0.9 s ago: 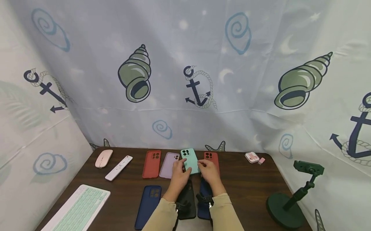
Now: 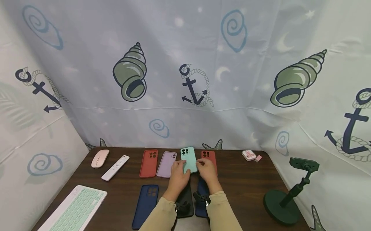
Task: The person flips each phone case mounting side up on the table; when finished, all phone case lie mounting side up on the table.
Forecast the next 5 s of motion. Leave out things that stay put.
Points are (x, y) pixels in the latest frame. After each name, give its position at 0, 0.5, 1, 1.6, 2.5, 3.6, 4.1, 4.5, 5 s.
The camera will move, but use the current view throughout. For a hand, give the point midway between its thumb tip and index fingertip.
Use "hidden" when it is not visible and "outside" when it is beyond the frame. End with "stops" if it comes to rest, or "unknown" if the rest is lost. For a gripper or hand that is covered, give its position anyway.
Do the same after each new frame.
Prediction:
left hand: (183, 165) (184, 164) (185, 162) (183, 162) (175, 160) (183, 157) (192, 150) (191, 155) (195, 160)
right hand: (192, 161) (191, 160) (189, 158) (188, 164) (186, 165) (190, 160) (203, 156) (213, 161) (211, 164)

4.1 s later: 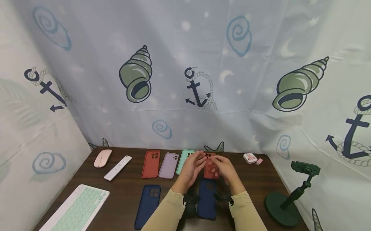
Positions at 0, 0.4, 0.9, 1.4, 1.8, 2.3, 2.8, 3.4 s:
left hand: (195, 152) (194, 156) (197, 161) (201, 163) (203, 166) stops
right hand: (206, 158) (215, 163) (213, 166) (213, 165) (213, 164) (208, 165) (207, 165) (207, 170)

